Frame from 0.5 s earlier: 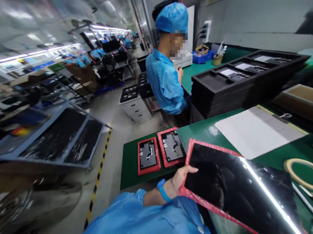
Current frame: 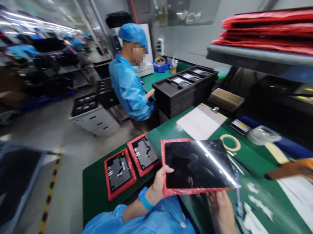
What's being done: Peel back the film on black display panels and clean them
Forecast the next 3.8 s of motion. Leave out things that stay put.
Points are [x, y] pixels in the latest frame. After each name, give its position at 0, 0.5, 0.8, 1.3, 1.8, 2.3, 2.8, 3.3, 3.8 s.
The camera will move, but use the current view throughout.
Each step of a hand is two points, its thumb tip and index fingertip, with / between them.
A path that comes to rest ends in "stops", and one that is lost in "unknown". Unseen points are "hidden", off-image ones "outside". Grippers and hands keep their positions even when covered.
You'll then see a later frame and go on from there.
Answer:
black display panel on red bubble wrap: [197, 165] [204, 181] [212, 185] [216, 192] [215, 191] [213, 193] [216, 192] [216, 194] [216, 191]
right hand: [212, 187]/[207, 185] [243, 183]/[221, 176] [249, 183]/[237, 196] [279, 195]/[280, 200] [280, 197]/[274, 202] [267, 189]/[258, 191] [261, 190]/[265, 196] [247, 193]/[245, 197] [219, 187]/[215, 187]

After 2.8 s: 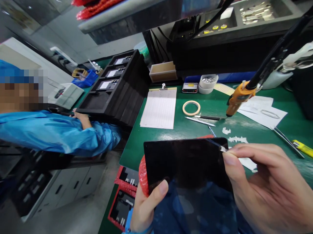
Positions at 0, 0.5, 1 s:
black display panel on red bubble wrap: [191, 187] [195, 184] [195, 178]
left hand: [163, 170]/[157, 155] [175, 167]/[167, 150] [182, 163]/[194, 160]
right hand: [223, 150]/[227, 156] [215, 161]/[216, 166] [195, 171]/[194, 171]

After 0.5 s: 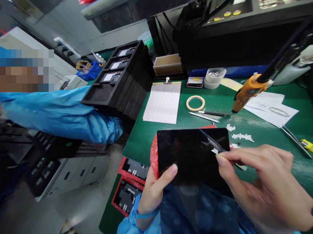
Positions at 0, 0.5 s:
left hand: [177, 160]/[169, 144] [185, 156]/[197, 154]
right hand: [218, 156]/[219, 160] [197, 164]/[196, 164]

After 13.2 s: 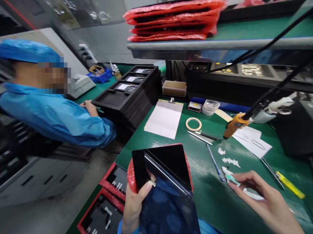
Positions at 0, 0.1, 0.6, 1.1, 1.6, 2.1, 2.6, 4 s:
black display panel on red bubble wrap: [165, 192] [165, 193] [164, 202] [166, 211] [172, 211] [171, 210] [169, 209] [169, 207]
small green and white eraser: [233, 180] [232, 180] [217, 161] [203, 155] [214, 157] [209, 157] [211, 159] [203, 163]
left hand: [151, 175]/[146, 167] [151, 176]/[148, 171] [149, 190]/[150, 192] [149, 195]/[149, 203] [156, 197]/[155, 203] [154, 195]/[152, 198] [148, 196]/[138, 180] [153, 192]/[145, 190]
right hand: [228, 184]/[233, 186] [228, 182]/[236, 186] [211, 163]/[219, 163] [203, 161]/[202, 156] [214, 159]/[210, 156] [201, 173]/[206, 158] [208, 158]/[209, 158] [199, 159]/[205, 163]

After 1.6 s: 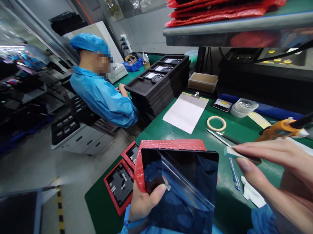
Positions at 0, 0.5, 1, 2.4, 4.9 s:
black display panel on red bubble wrap: [179, 194] [179, 193] [176, 193] [177, 190] [190, 176]
small green and white eraser: [240, 155] [232, 155] [235, 157] [224, 159] [252, 190]
left hand: [167, 177]/[165, 182] [165, 175]/[163, 178] [160, 174]/[152, 160] [165, 173]/[158, 169] [177, 159]/[177, 145]
right hand: [239, 158]/[234, 153] [219, 168]/[229, 156] [231, 156]/[232, 156] [220, 154]/[226, 159] [242, 181]/[232, 162]

